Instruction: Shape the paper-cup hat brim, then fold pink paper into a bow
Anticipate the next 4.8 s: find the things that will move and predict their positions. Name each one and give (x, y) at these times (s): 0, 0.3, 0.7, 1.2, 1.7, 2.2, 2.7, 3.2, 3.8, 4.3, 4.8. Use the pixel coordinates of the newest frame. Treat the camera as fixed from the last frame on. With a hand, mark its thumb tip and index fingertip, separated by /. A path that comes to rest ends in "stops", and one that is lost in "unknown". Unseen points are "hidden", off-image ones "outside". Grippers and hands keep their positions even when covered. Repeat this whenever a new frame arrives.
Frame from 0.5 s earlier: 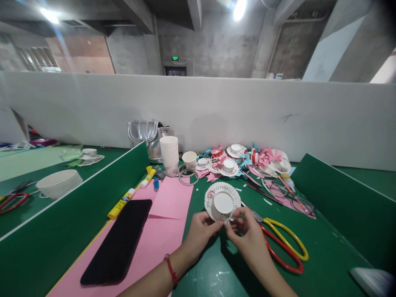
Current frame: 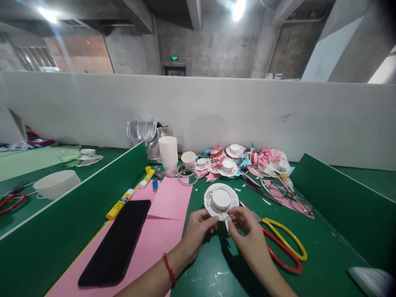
white paper-cup hat: (222, 201) (221, 202) (219, 204) (220, 204) (219, 206) (218, 205) (220, 203) (218, 203) (218, 203) (214, 203) (213, 202)
left hand: (221, 218)/(219, 223) (223, 221)/(219, 224) (224, 226)/(220, 228) (224, 226)/(224, 224) (227, 225)/(226, 224) (226, 226)/(225, 222) (225, 225)/(220, 229) (229, 227)/(226, 229) (229, 225)/(224, 227) (223, 222)/(222, 220) (222, 221)/(219, 220)
right hand: (228, 221)/(229, 215) (227, 220)/(225, 223) (225, 222)/(226, 226) (225, 221)/(227, 226) (225, 220)/(228, 221) (226, 219)/(226, 221) (226, 219)/(228, 221) (225, 220)/(227, 222) (226, 220)/(227, 222) (225, 220)/(231, 211) (223, 222)/(221, 225)

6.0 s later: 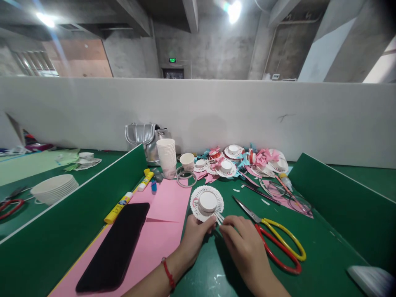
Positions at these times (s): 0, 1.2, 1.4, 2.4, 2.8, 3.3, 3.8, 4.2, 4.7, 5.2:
white paper-cup hat: (207, 203) (216, 209) (220, 206) (221, 208) (223, 208) (220, 208) (219, 208) (219, 206) stops
left hand: (219, 218)/(211, 229) (224, 227)/(222, 218) (229, 230)/(228, 221) (226, 226)/(224, 225) (226, 231)/(224, 227) (223, 227)/(221, 231) (222, 226)/(219, 230) (221, 226)/(220, 227) (217, 225)/(217, 223) (215, 224)/(216, 221)
right hand: (225, 228)/(220, 234) (225, 222)/(233, 214) (226, 220)/(236, 213) (223, 223)/(232, 210) (224, 224)/(232, 209) (223, 224)/(230, 208) (224, 222)/(228, 211) (220, 226)/(226, 215) (224, 222)/(231, 210) (223, 222)/(230, 211)

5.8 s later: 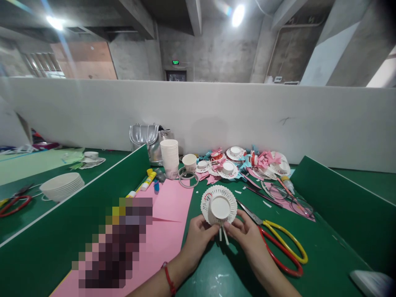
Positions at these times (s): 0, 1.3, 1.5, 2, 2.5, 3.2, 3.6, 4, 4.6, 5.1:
white paper-cup hat: (220, 207) (212, 204) (210, 203) (211, 203) (213, 203) (210, 202) (211, 203) (212, 204) (219, 209) (222, 207)
left hand: (223, 226)/(220, 228) (220, 219)/(218, 224) (219, 217)/(218, 218) (218, 218)/(215, 222) (218, 219)/(216, 223) (217, 219)/(215, 218) (221, 221)/(215, 224) (220, 220)/(215, 223) (221, 226)/(220, 222) (226, 229)/(223, 233)
right hand: (224, 224)/(228, 211) (225, 231)/(227, 206) (231, 232)/(219, 215) (227, 230)/(217, 227) (225, 231)/(215, 230) (223, 234)/(217, 236) (224, 233)/(219, 238) (224, 232)/(219, 237) (230, 221)/(227, 223) (228, 219)/(228, 223)

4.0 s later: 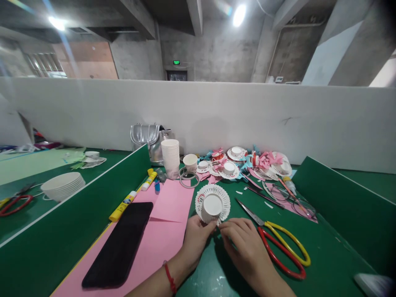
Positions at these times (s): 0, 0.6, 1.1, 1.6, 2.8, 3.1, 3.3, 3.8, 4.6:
white paper-cup hat: (213, 205) (221, 209) (224, 207) (224, 208) (222, 209) (223, 209) (223, 208) (227, 206) (222, 208)
left hand: (221, 221)/(217, 224) (222, 227)/(221, 223) (228, 229)/(225, 234) (228, 228)/(227, 229) (229, 229)/(227, 233) (229, 229)/(227, 229) (230, 230)/(229, 227) (216, 218)/(217, 224) (229, 229)/(225, 231)
right hand: (226, 233)/(220, 237) (231, 222)/(229, 224) (230, 220)/(230, 223) (229, 220)/(230, 226) (228, 223)/(231, 228) (228, 223)/(231, 228) (228, 223)/(232, 227) (230, 220)/(236, 223) (228, 222)/(232, 224)

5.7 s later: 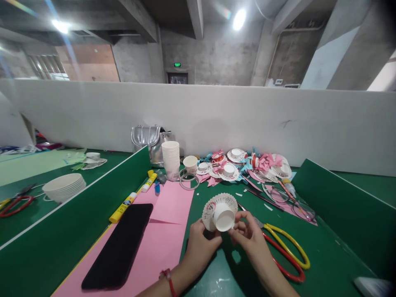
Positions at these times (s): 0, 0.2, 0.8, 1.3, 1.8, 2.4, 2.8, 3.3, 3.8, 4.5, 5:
white paper-cup hat: (222, 214) (223, 216) (221, 211) (219, 211) (215, 211) (213, 210) (213, 209) (214, 210) (214, 208) (218, 213) (222, 211)
left hand: (218, 235)/(220, 229) (219, 236)/(220, 230) (226, 231)/(223, 229) (227, 230)/(222, 232) (224, 226)/(220, 230) (221, 222)/(218, 223) (219, 224)/(214, 230) (221, 223)/(220, 219) (220, 224)/(217, 223) (223, 227)/(211, 215) (227, 231)/(211, 213)
right hand: (228, 228)/(236, 221) (229, 229)/(237, 222) (227, 226)/(236, 223) (227, 226)/(235, 223) (221, 230)/(229, 225) (226, 237)/(219, 238) (226, 238)/(221, 241) (226, 232)/(221, 235) (226, 237)/(219, 240) (227, 229)/(223, 230) (225, 226)/(227, 230)

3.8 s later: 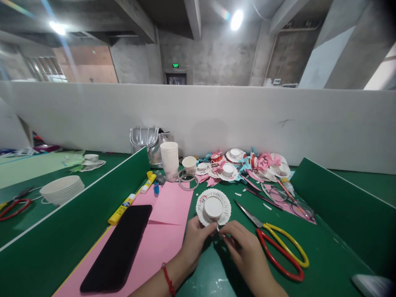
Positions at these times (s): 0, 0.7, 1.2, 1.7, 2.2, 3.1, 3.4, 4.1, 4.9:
white paper-cup hat: (213, 208) (217, 213) (221, 211) (222, 213) (219, 213) (221, 213) (221, 213) (215, 222) (212, 204)
left hand: (219, 224)/(217, 223) (222, 226)/(210, 215) (226, 231)/(210, 213) (226, 233)/(210, 218) (225, 229)/(217, 211) (226, 231)/(217, 211) (227, 232)/(218, 209) (219, 215)/(217, 198) (217, 190)/(216, 197)
right hand: (225, 236)/(218, 240) (226, 229)/(223, 230) (225, 226)/(226, 230) (224, 230)/(229, 233) (224, 230)/(226, 231) (225, 227)/(229, 231) (226, 226)/(230, 228) (230, 230)/(226, 233) (229, 200)/(226, 201)

